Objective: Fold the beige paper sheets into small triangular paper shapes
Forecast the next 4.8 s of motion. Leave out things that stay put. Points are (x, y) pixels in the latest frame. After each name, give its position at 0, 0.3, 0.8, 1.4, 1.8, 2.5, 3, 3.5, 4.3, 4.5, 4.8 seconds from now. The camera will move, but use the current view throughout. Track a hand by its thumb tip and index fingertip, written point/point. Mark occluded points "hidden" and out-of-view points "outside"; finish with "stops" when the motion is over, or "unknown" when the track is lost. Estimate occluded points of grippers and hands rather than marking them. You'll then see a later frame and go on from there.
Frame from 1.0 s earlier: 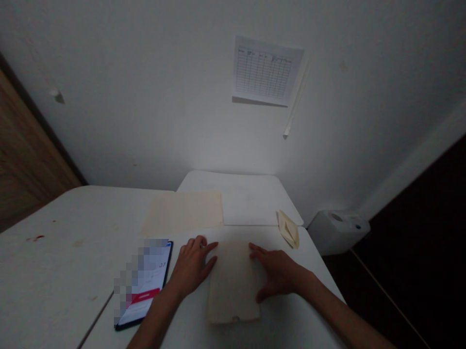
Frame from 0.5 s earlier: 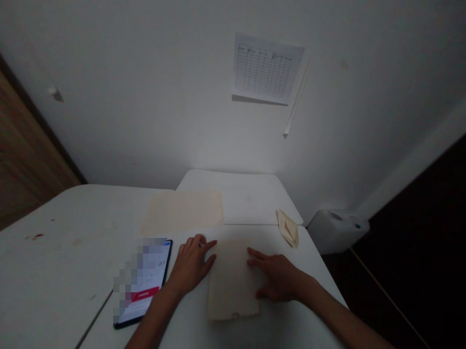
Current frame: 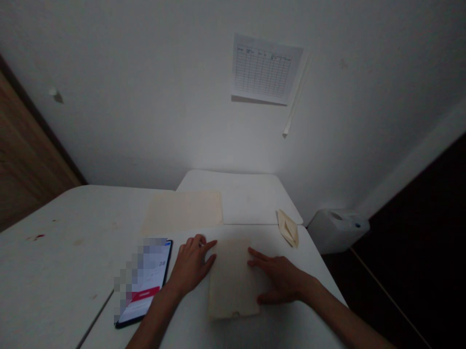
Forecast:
beige paper sheet: (234, 278) (234, 279) (234, 278) (235, 276) (234, 277) (241, 279) (244, 284) (234, 280) stops
left hand: (212, 255)/(217, 242) (212, 254)/(217, 242) (212, 255)/(217, 242) (243, 333)/(257, 309) (230, 347)/(237, 309) (234, 285)/(240, 266) (242, 269)/(239, 247) (225, 267)/(223, 245) (223, 273)/(236, 256) (225, 271)/(231, 250) (223, 270)/(226, 249)
right hand: (265, 308)/(248, 264) (265, 312)/(248, 263) (268, 313)/(248, 262) (266, 315)/(247, 262) (267, 314)/(248, 263) (266, 314)/(247, 261) (265, 314)/(247, 262) (265, 310)/(248, 262) (250, 274)/(241, 254) (249, 274)/(245, 246) (249, 272)/(249, 241)

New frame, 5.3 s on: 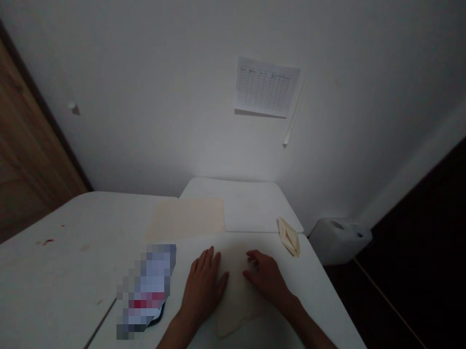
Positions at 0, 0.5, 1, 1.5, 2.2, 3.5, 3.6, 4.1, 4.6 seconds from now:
beige paper sheet: (236, 288) (236, 288) (233, 276) (234, 281) (231, 279) (230, 279) (235, 279) (240, 278) (244, 282)
left hand: (224, 274)/(220, 256) (224, 273)/(221, 256) (219, 269)/(217, 270) (219, 278)/(230, 261) (221, 280)/(229, 260) (223, 279)/(229, 259) (222, 280)/(228, 259) (222, 279)/(228, 259) (221, 281)/(225, 256)
right hand: (248, 273)/(247, 255) (248, 267)/(249, 245) (243, 279)/(242, 271) (251, 288)/(243, 270) (237, 281)/(237, 258) (237, 274)/(239, 253) (245, 273)/(249, 252) (256, 266)/(256, 249) (261, 262)/(257, 251)

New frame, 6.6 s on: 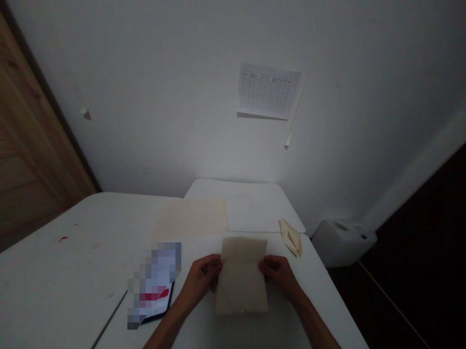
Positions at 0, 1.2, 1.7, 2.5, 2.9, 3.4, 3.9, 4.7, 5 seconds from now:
beige paper sheet: (242, 275) (247, 275) (237, 280) (240, 290) (241, 291) (241, 291) (241, 291) (242, 299) (242, 300)
left hand: (224, 264)/(227, 263) (243, 301)/(246, 273) (229, 266)/(231, 274) (230, 264)/(226, 258) (230, 264)/(226, 261) (230, 264)/(227, 264) (230, 264)/(228, 265) (232, 267)/(230, 271) (233, 266)/(230, 270)
right hand: (260, 266)/(259, 268) (255, 259)/(256, 257) (257, 260)/(248, 253) (244, 263)/(243, 258) (245, 264)/(244, 258) (245, 265)/(245, 260) (245, 265)/(245, 260) (245, 265)/(245, 265) (245, 265)/(245, 265)

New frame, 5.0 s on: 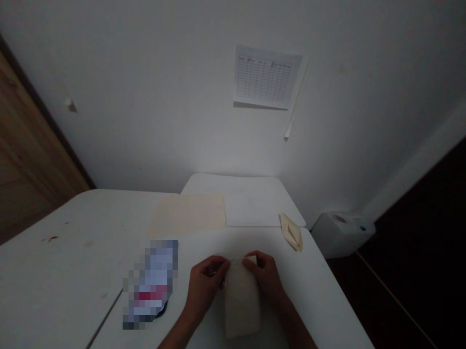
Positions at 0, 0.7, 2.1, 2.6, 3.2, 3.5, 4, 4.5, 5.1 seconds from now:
beige paper sheet: (242, 296) (242, 296) (237, 298) (237, 297) (234, 294) (237, 284) (236, 278) stops
left hand: (231, 262)/(229, 266) (231, 263)/(229, 267) (228, 262)/(226, 267) (227, 261)/(226, 266) (222, 262)/(222, 262) (223, 258)/(224, 260) stops

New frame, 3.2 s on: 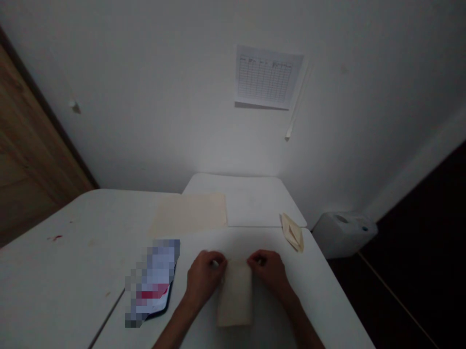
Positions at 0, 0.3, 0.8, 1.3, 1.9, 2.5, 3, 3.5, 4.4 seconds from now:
beige paper sheet: (235, 293) (238, 283) (237, 278) (237, 278) (237, 279) (237, 281) (237, 282) (238, 282) (240, 274)
left hand: (223, 261)/(224, 261) (224, 257)/(225, 259) (223, 256)/(224, 258) (223, 255)/(224, 258) (222, 256)/(224, 257) (222, 256)/(224, 258) (222, 255)/(223, 257) (228, 265)/(235, 261) (233, 284)/(241, 276)
right hand: (251, 260)/(250, 262) (251, 255)/(250, 255) (251, 255)/(245, 256) (250, 256)/(246, 254) (251, 266)/(248, 255) (253, 289)/(248, 254) (256, 312)/(248, 259) (256, 313)/(249, 258) (248, 276)/(240, 268)

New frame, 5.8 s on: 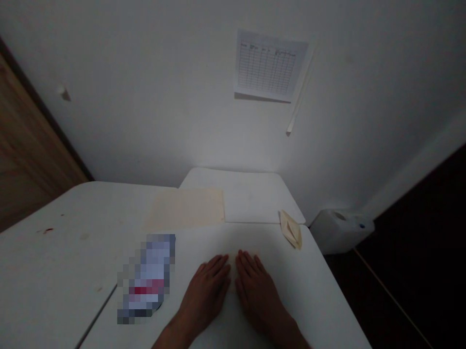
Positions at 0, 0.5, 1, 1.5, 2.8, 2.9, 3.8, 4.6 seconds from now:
left hand: (225, 281)/(233, 269) (226, 281)/(233, 269) (225, 280)/(233, 268) (227, 284)/(233, 268) (223, 278)/(226, 264) (222, 281)/(225, 264) (218, 286)/(225, 260) (221, 264)/(218, 269)
right hand: (239, 281)/(235, 259) (256, 277)/(256, 252) (246, 299)/(238, 273) (267, 289)/(259, 272) (252, 261)/(247, 255) (252, 261)/(247, 255) (254, 268)/(248, 254) (249, 262)/(251, 248)

